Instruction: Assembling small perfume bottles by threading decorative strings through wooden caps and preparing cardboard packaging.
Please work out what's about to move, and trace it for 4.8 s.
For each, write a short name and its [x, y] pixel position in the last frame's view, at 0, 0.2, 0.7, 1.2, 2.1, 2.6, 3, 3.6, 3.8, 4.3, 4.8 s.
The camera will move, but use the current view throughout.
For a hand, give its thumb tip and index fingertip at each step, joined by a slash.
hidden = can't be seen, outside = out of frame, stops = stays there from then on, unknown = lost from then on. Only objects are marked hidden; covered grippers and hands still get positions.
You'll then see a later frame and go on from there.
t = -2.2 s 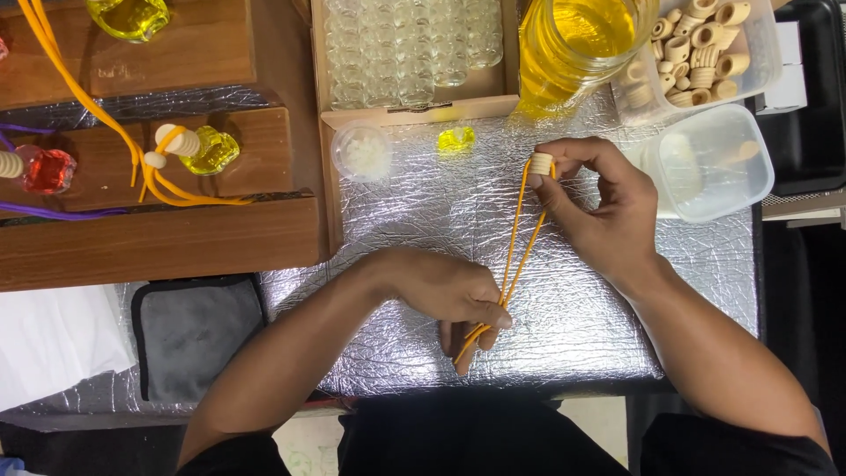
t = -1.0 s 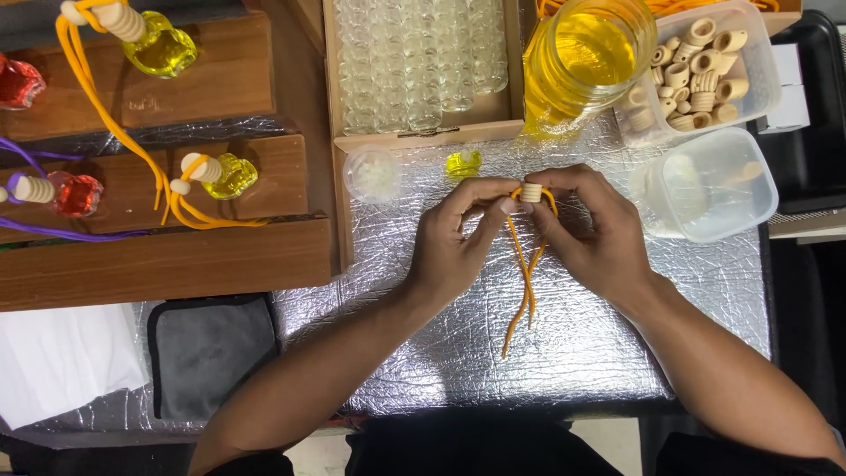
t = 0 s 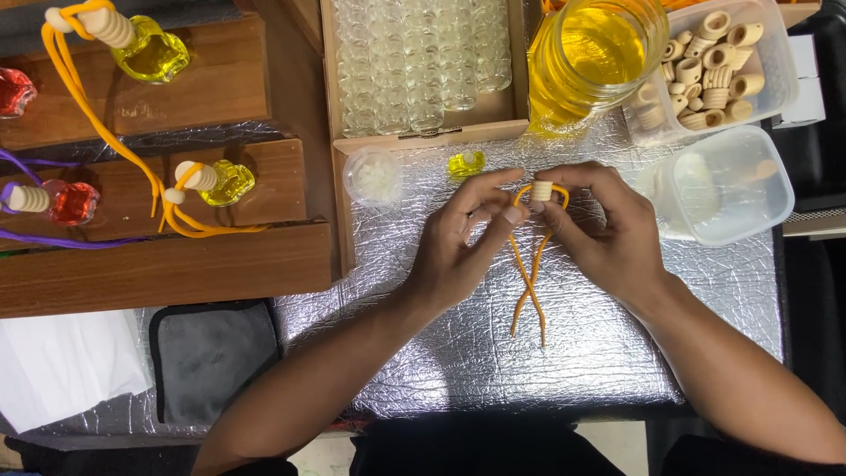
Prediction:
ribbed wooden bottle cap: [542, 192] [525, 220] [524, 219] [548, 197] [555, 183] [555, 179] [559, 178] [559, 176] [550, 181] [537, 174] [531, 183]
orange string: [530, 258] [524, 273] [526, 274] [525, 265] [539, 259] [538, 266] [535, 266] [535, 265] [528, 271] [528, 272] [527, 283]
left hand: [511, 214]/[519, 170] [503, 203]/[519, 158] [526, 228]/[520, 186] [537, 235]/[555, 234] [528, 334]/[539, 324] [518, 361]/[530, 358] [513, 368]/[514, 360] [514, 373]/[512, 359] [509, 379]/[505, 366] [523, 382]/[515, 373] [522, 396]/[514, 384]
right hand: [541, 204]/[543, 173] [522, 223]/[524, 199] [522, 225]/[510, 202] [541, 212]/[537, 186] [560, 183]/[556, 161] [559, 179]/[554, 158] [560, 178]/[562, 158] [560, 174]/[562, 155] [552, 179]/[554, 161] [539, 172]/[534, 160] [531, 177]/[525, 169]

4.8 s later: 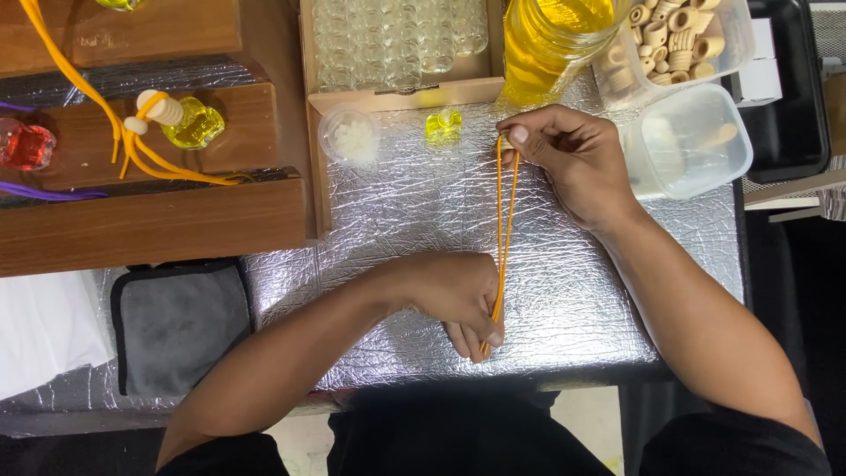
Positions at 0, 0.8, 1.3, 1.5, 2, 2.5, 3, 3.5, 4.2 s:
orange string: [505, 235] [484, 199] [482, 201] [481, 199] [471, 203] [486, 202] [487, 207] [497, 201] [496, 206]
small yellow perfume bottle: [443, 126] [443, 126] [447, 130] [451, 130] [512, 186] [493, 174] [498, 168] [496, 162] [494, 170]
left hand: [501, 346]/[493, 340] [444, 166]/[443, 134] [444, 152]/[443, 122] [451, 151]/[450, 126] [512, 203]/[504, 187] [497, 196]/[485, 178] [483, 168]/[504, 160] [492, 176]/[507, 158] [495, 182]/[498, 164]
right hand: [508, 129]/[503, 123] [524, 124]/[520, 115] [523, 128]/[519, 116] [521, 126]/[517, 115] [524, 124]/[520, 115] [523, 127]/[520, 111] [517, 137]/[514, 115] [510, 142]/[513, 115] [504, 148]/[509, 123]

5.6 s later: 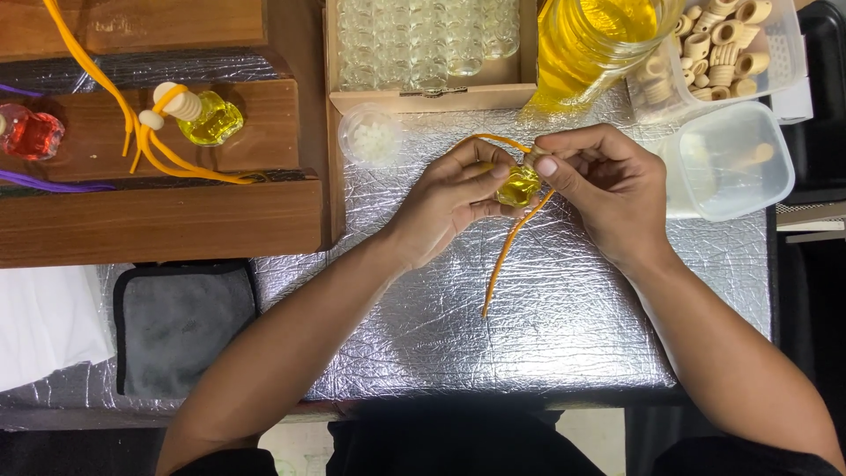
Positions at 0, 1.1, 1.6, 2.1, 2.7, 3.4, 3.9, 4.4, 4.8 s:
left hand: [505, 173]/[515, 161] [509, 174]/[518, 167] [526, 210]/[525, 168] [518, 177]/[521, 171] [529, 208]/[527, 177] [520, 194]/[520, 173] [510, 177]/[536, 174] [521, 192]/[534, 173] [526, 197]/[532, 174]
right hand: [534, 161]/[540, 136] [537, 158]/[547, 129] [531, 167]/[540, 142] [532, 171]/[543, 141] [537, 169]/[552, 134] [539, 170]/[537, 155] [547, 164]/[531, 138] [542, 168]/[532, 148] [547, 172]/[539, 153]

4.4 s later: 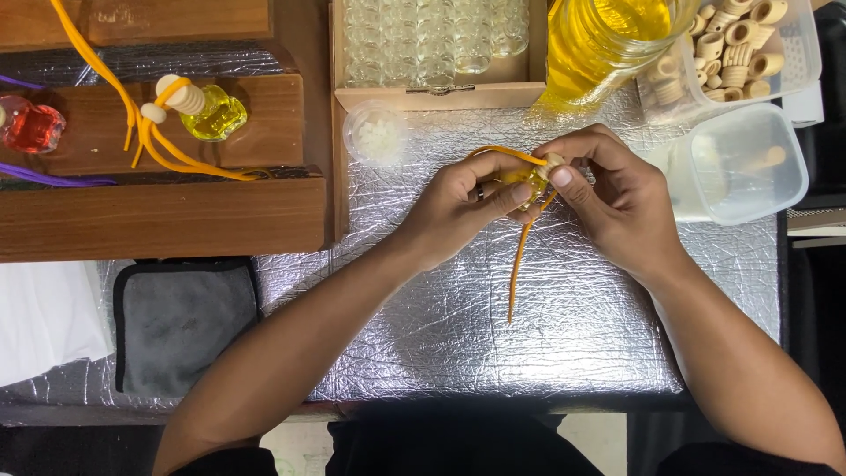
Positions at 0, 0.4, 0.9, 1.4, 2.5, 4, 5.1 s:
ribbed wooden bottle cap: [551, 165] [554, 169] [550, 167] [554, 187] [526, 168] stops
orange string: [527, 225] [528, 225] [534, 230] [530, 246] [533, 221] [483, 200] [474, 196]
small yellow perfume bottle: [529, 184] [531, 183] [530, 185] [530, 206] [511, 180] stops
left hand: [528, 193]/[542, 174] [534, 198]/[540, 175] [527, 199]/[544, 185] [537, 236]/[537, 198] [437, 203]/[468, 212] [481, 212]/[482, 207] [479, 228]/[486, 223]
right hand: [551, 168]/[540, 148] [555, 173]/[547, 154] [552, 173]/[536, 155] [552, 191]/[540, 177] [522, 196]/[531, 144] [512, 222]/[517, 225] [497, 236]/[493, 220]

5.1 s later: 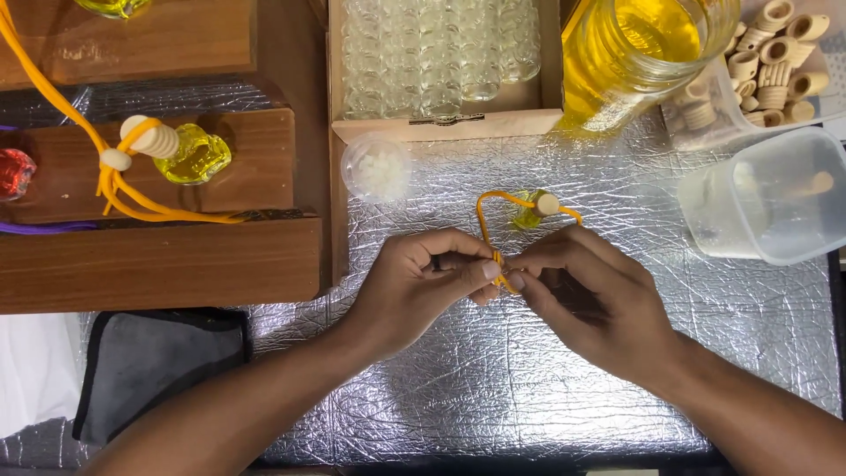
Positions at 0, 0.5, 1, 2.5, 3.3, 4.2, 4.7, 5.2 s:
orange string: [486, 238] [481, 241] [480, 240] [522, 244] [517, 249] [514, 251] [517, 250] [513, 240]
small wooden bead: hidden hidden hidden hidden hidden hidden [603, 241] [525, 279]
left hand: [494, 274]/[501, 267] [499, 282]/[503, 278] [497, 283]/[501, 280] [506, 302]/[513, 291] [500, 305]/[508, 296] [500, 305]/[509, 298] [500, 302]/[508, 291] [499, 290]/[506, 283]
right hand: [515, 284]/[510, 267] [513, 289]/[505, 261] [517, 288]/[508, 260] [582, 254]/[586, 258] [736, 67]/[741, 61] [733, 46]/[730, 58] [613, 255]/[613, 258] [530, 301]/[523, 266]

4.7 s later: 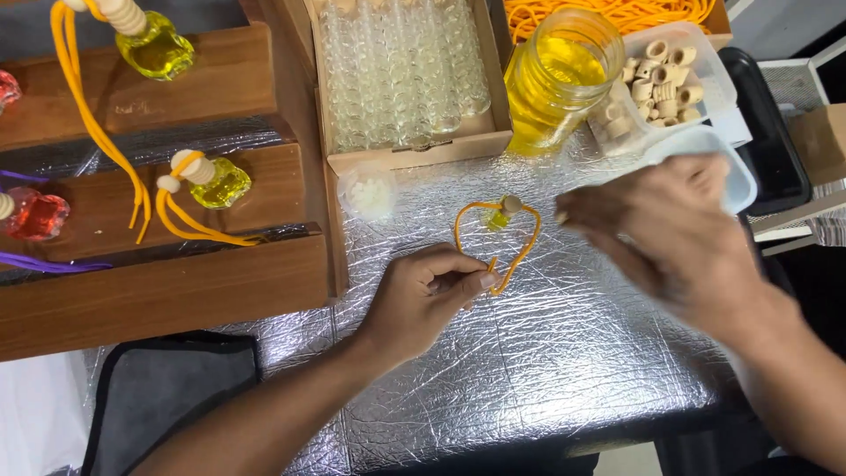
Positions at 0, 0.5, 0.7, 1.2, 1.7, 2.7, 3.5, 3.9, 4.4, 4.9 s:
small wooden bead: [562, 217] [507, 263] [509, 263] [513, 260] [509, 265] [519, 266] [505, 278] stops
right hand: [571, 226]/[571, 229] [514, 282]/[504, 251] [515, 282]/[507, 254] [520, 279]/[512, 249] [517, 287]/[513, 264] [528, 287]/[529, 260] [519, 292]/[511, 276] [516, 299]/[511, 262] [520, 291]/[512, 275] [525, 286]/[519, 272]

